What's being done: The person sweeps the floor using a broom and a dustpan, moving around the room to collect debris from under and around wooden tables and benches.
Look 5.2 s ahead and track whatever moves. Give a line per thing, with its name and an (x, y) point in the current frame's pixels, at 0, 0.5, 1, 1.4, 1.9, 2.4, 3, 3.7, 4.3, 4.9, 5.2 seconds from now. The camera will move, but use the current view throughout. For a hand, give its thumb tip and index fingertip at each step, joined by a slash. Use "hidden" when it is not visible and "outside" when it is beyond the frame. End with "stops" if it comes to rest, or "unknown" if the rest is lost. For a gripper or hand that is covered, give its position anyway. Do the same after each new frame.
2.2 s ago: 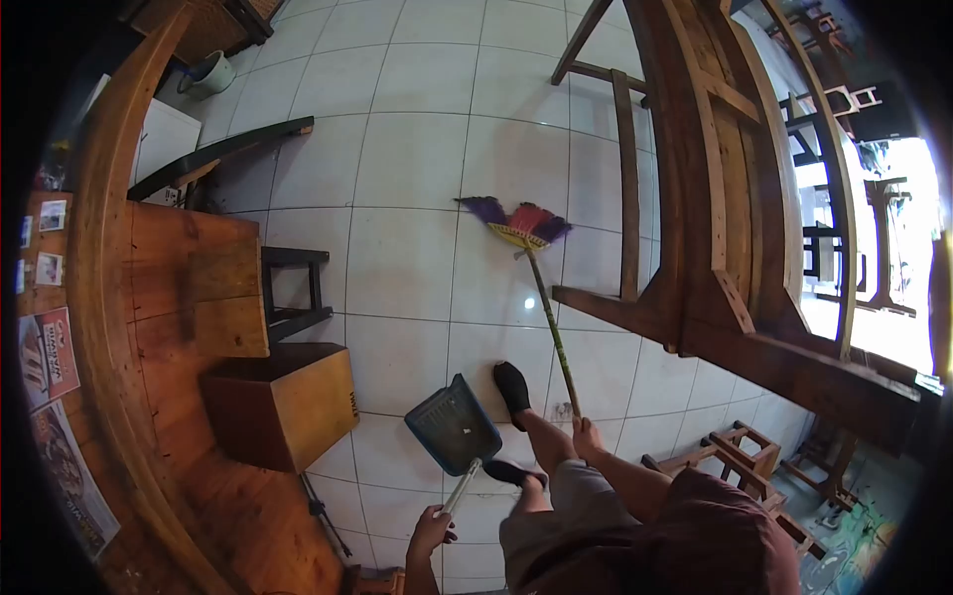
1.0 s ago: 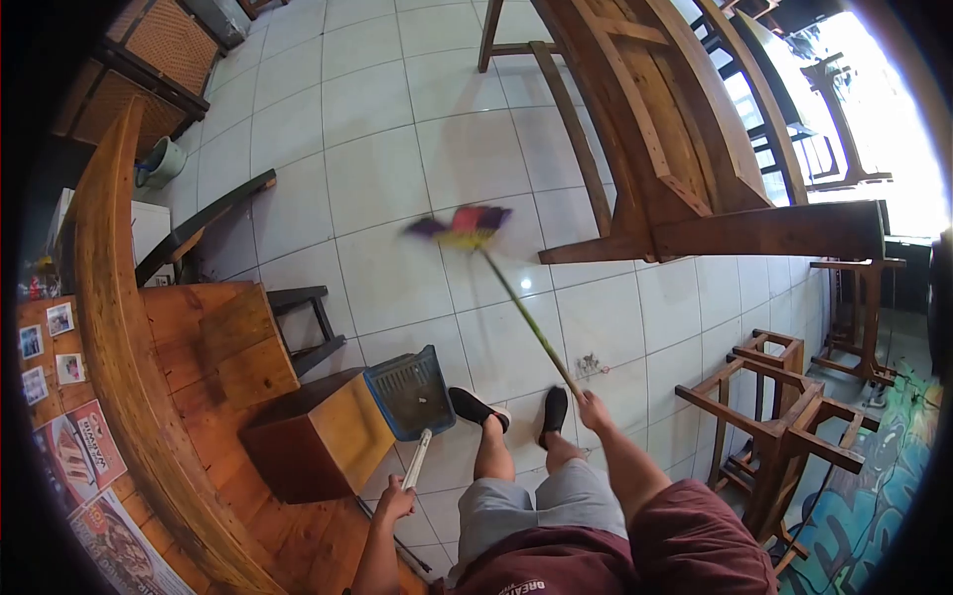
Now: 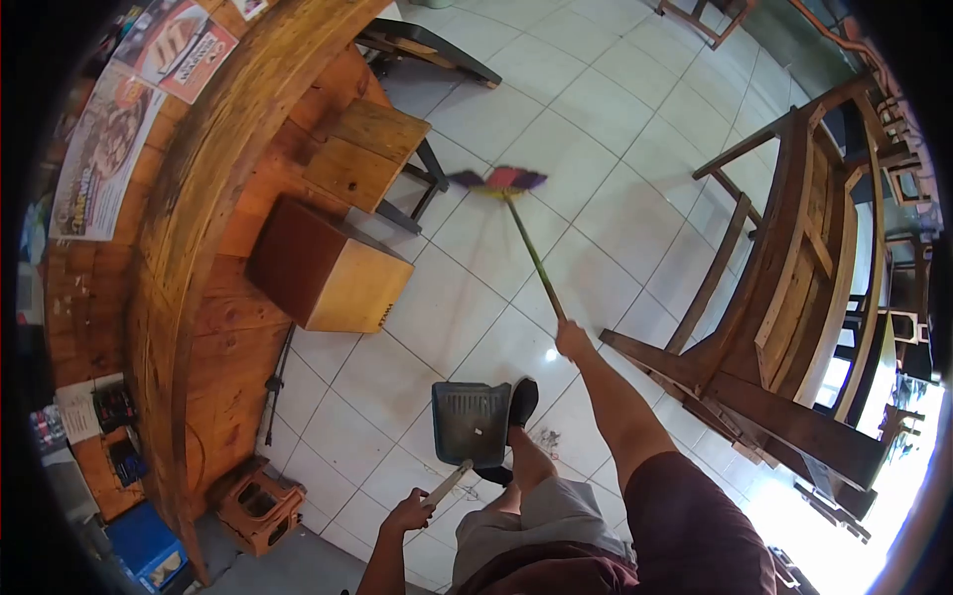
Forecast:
broom with purple and pink bristles and green handle: (502, 189) (498, 174) (422, 66) (423, 79) (416, 75) (421, 71) (413, 68) (456, 96) (471, 94) (489, 124) (445, 86)
blue dustpan with white handle: (471, 424) (439, 382) (488, 300) (459, 283) (454, 275) (468, 272) (468, 261) (467, 235) (470, 232) (480, 227) (483, 234)
left hand: (434, 507)/(425, 499) (432, 491)/(423, 481) (462, 387)/(451, 384) (445, 363)/(435, 363) (442, 355)/(430, 354) (446, 350)/(436, 351) (459, 341)/(449, 342) (457, 311)/(449, 315) (458, 316)/(448, 318) (460, 312)/(448, 311) (470, 315)/(460, 316)
right hand: (559, 331)/(563, 334) (592, 336)/(599, 343) (503, 139)/(512, 147) (509, 146)/(517, 151) (454, 128)/(460, 133) (517, 125)/(526, 132) (488, 117)/(496, 120) (578, 154)/(586, 157) (604, 160)/(613, 164) (630, 182)/(639, 188) (557, 162)/(565, 167)

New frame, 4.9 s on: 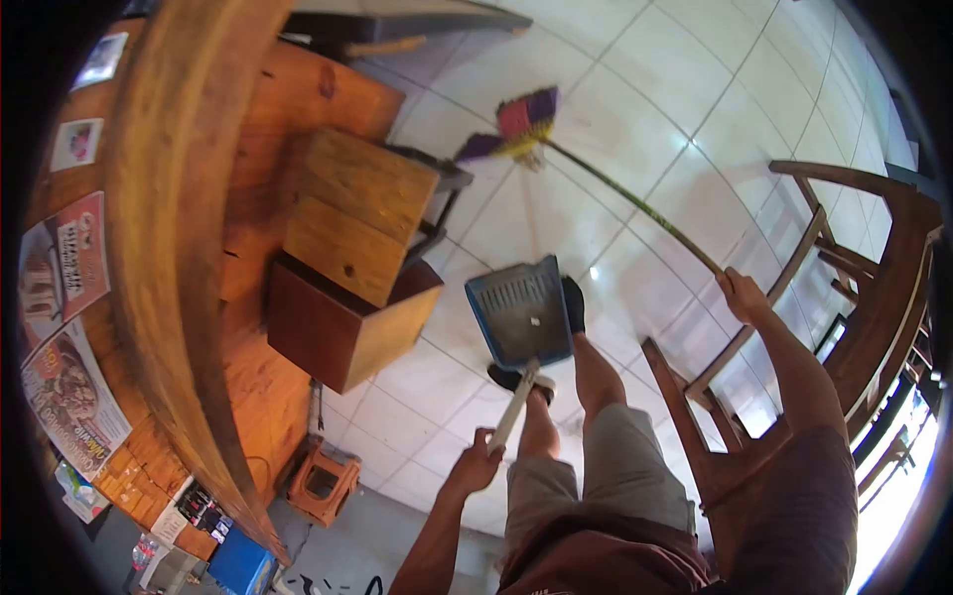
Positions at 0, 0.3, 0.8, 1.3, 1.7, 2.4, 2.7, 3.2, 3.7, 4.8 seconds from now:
broom with purple and pink bristles and green handle: (527, 135) (451, 80) (538, 150) (518, 104) (583, 218) (623, 312) (578, 246) (596, 374) (531, 356) (620, 384)
blue dustpan with white handle: (521, 314) (525, 314) (527, 335) (512, 341) (483, 398) (508, 413) (499, 427) (522, 471) (522, 505) (538, 522)
left hand: (502, 449)/(490, 436) (512, 447)/(502, 435) (507, 461)/(495, 448) (478, 481)/(470, 466) (445, 491)/(439, 477) (446, 495)/(440, 480) (460, 510)/(451, 497) (503, 545)/(495, 534) (512, 567)/(504, 557) (533, 572)/(528, 564)
right hand: (718, 271)/(725, 274) (628, 217)/(636, 220) (721, 300)/(731, 305) (654, 267)/(662, 266) (678, 421)/(685, 420) (629, 487)/(633, 475) (613, 424)/(617, 411) (651, 518)/(653, 507) (620, 449)/(621, 441) (657, 478)/(661, 464)

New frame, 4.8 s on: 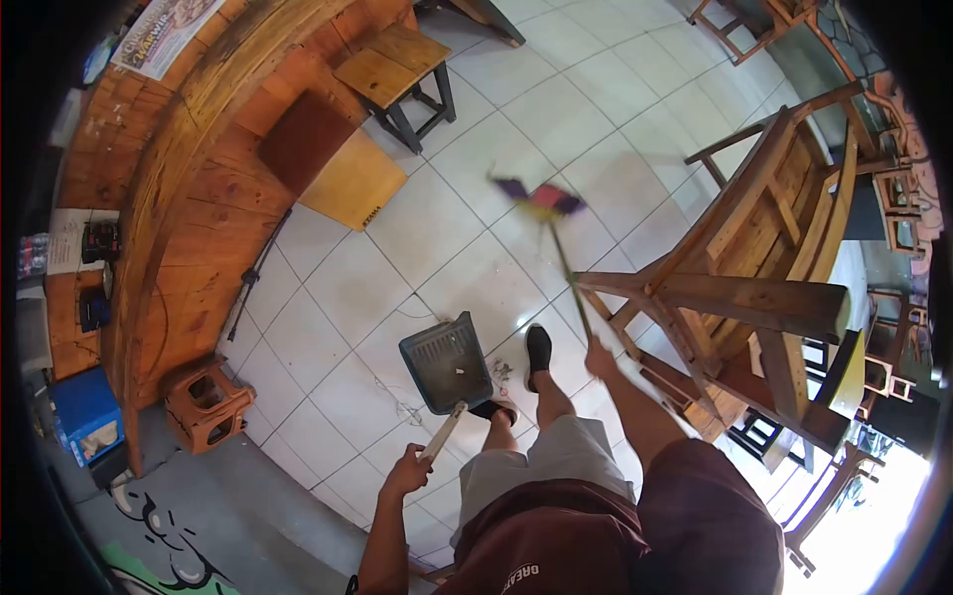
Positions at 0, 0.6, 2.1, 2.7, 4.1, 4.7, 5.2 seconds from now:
broom with purple and pink bristles and green handle: (543, 208) (481, 321) (425, 469) (421, 418) (338, 308) (459, 405) (446, 335)
blue dustpan with white handle: (447, 364) (405, 416) (431, 532) (426, 512) (458, 450) (466, 489) (477, 470)
left hand: (429, 459)/(422, 453) (407, 485)/(399, 477) (480, 560)/(481, 553) (473, 546)/(468, 540) (509, 516)/(507, 513) (506, 537)/(504, 532) (504, 529)/(497, 524)
right hand: (590, 352)/(593, 336) (609, 423)/(613, 413) (499, 481)/(512, 486) (546, 460)/(555, 448) (461, 344)/(465, 337) (614, 443)/(624, 436) (576, 403)/(578, 394)

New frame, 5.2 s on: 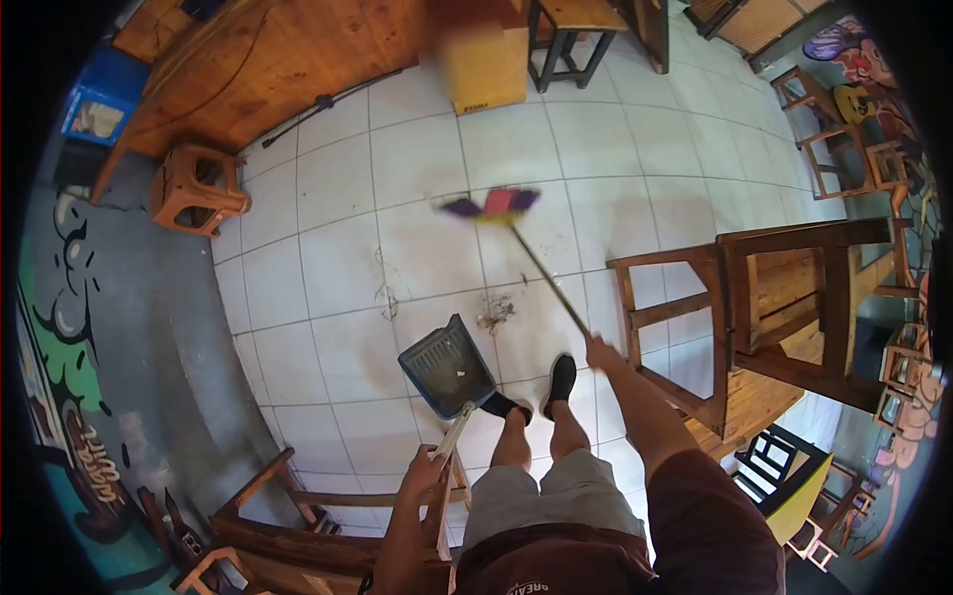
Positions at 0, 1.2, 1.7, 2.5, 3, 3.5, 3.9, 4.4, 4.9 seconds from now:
broom with purple and pink bristles and green handle: (502, 214) (549, 238) (522, 227) (504, 203) (550, 143) (574, 220) (627, 284) (673, 438) (622, 416)
blue dustpan with white handle: (448, 369) (453, 377) (382, 337) (353, 328) (389, 307) (394, 335) (446, 382) (522, 453) (490, 485)
left hand: (440, 455)/(432, 448) (459, 457)/(451, 453) (379, 434)/(375, 426) (340, 406)/(340, 400) (370, 386)/(370, 382) (387, 410)/(392, 413) (457, 444)/(457, 445) (506, 509)/(509, 508) (502, 532)/(500, 526)
right hand: (588, 349)/(591, 344) (690, 336)/(696, 335) (650, 266)/(652, 267) (676, 267)/(677, 269) (720, 325)/(724, 324) (714, 370)/(717, 366) (728, 433)/(726, 428) (778, 477)/(781, 471) (739, 466)/(742, 458)

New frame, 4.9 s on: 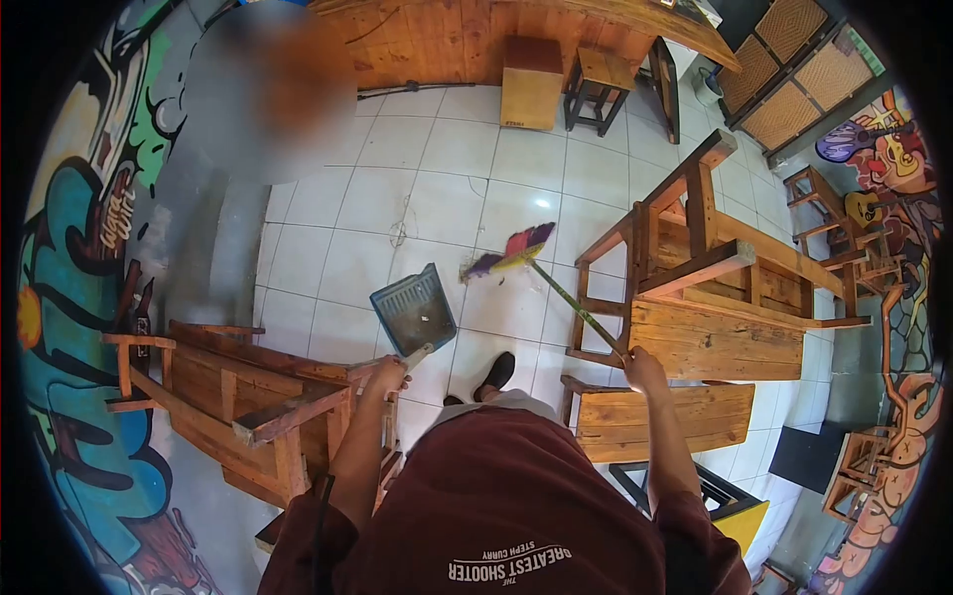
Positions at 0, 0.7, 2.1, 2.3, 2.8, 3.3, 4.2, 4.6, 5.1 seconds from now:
broom with purple and pink bristles and green handle: (520, 254) (476, 202) (531, 267) (539, 246) (538, 263) (521, 286) (478, 351) (500, 328) (464, 370)
blue dustpan with white handle: (414, 312) (439, 359) (464, 368) (470, 367) (474, 388) (471, 443) (453, 460) (434, 468) (448, 486)
left hand: (404, 364)/(405, 365) (432, 418)/(428, 418) (450, 425)/(441, 424) (452, 421)/(444, 421) (442, 456)/(437, 449) (459, 500)/(451, 496) (436, 513)/(432, 506) (428, 518)/(424, 513) (446, 541)/(439, 536)
right hand: (626, 356)/(632, 357) (507, 281)/(511, 282) (561, 394)/(567, 385) (574, 378)/(577, 373) (556, 371)/(559, 373) (549, 413)/(551, 408) (537, 473)/(539, 470) (539, 431)/(543, 430) (534, 469)/(541, 467)

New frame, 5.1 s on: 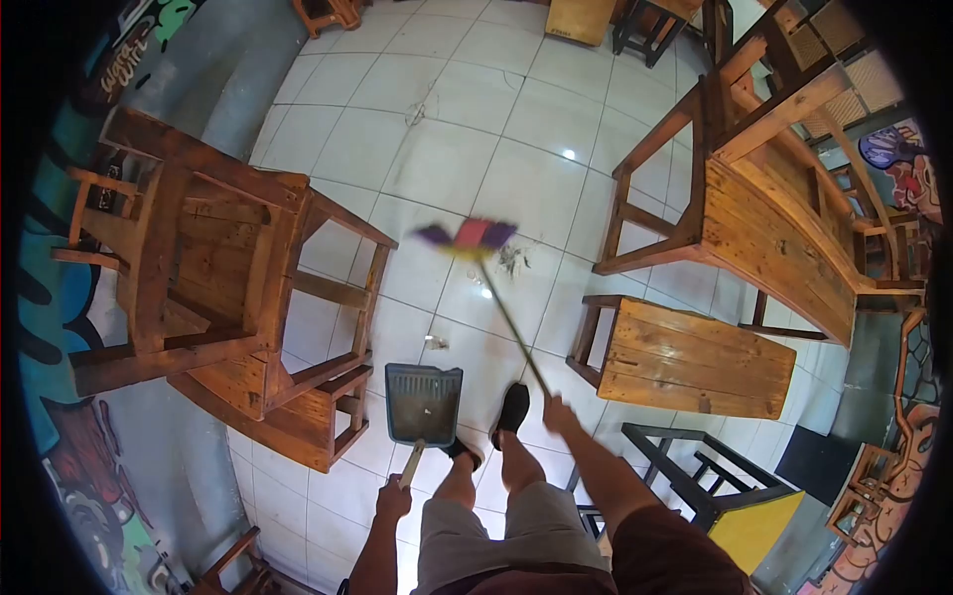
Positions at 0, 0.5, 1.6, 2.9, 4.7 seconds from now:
broom with purple and pink bristles and green handle: (471, 248) (490, 250) (394, 420) (426, 452) (281, 427)
blue dustpan with white handle: (423, 405) (428, 424) (415, 392) (374, 502) (290, 536)
left hand: (408, 487)/(400, 477) (395, 496)/(391, 487) (397, 448)/(393, 440) (382, 552)/(377, 545) (309, 587)/(311, 582)
right hand: (546, 399)/(553, 399) (563, 425)/(568, 429) (506, 575)/(513, 580) (528, 557)/(538, 554) (381, 528)/(388, 521)

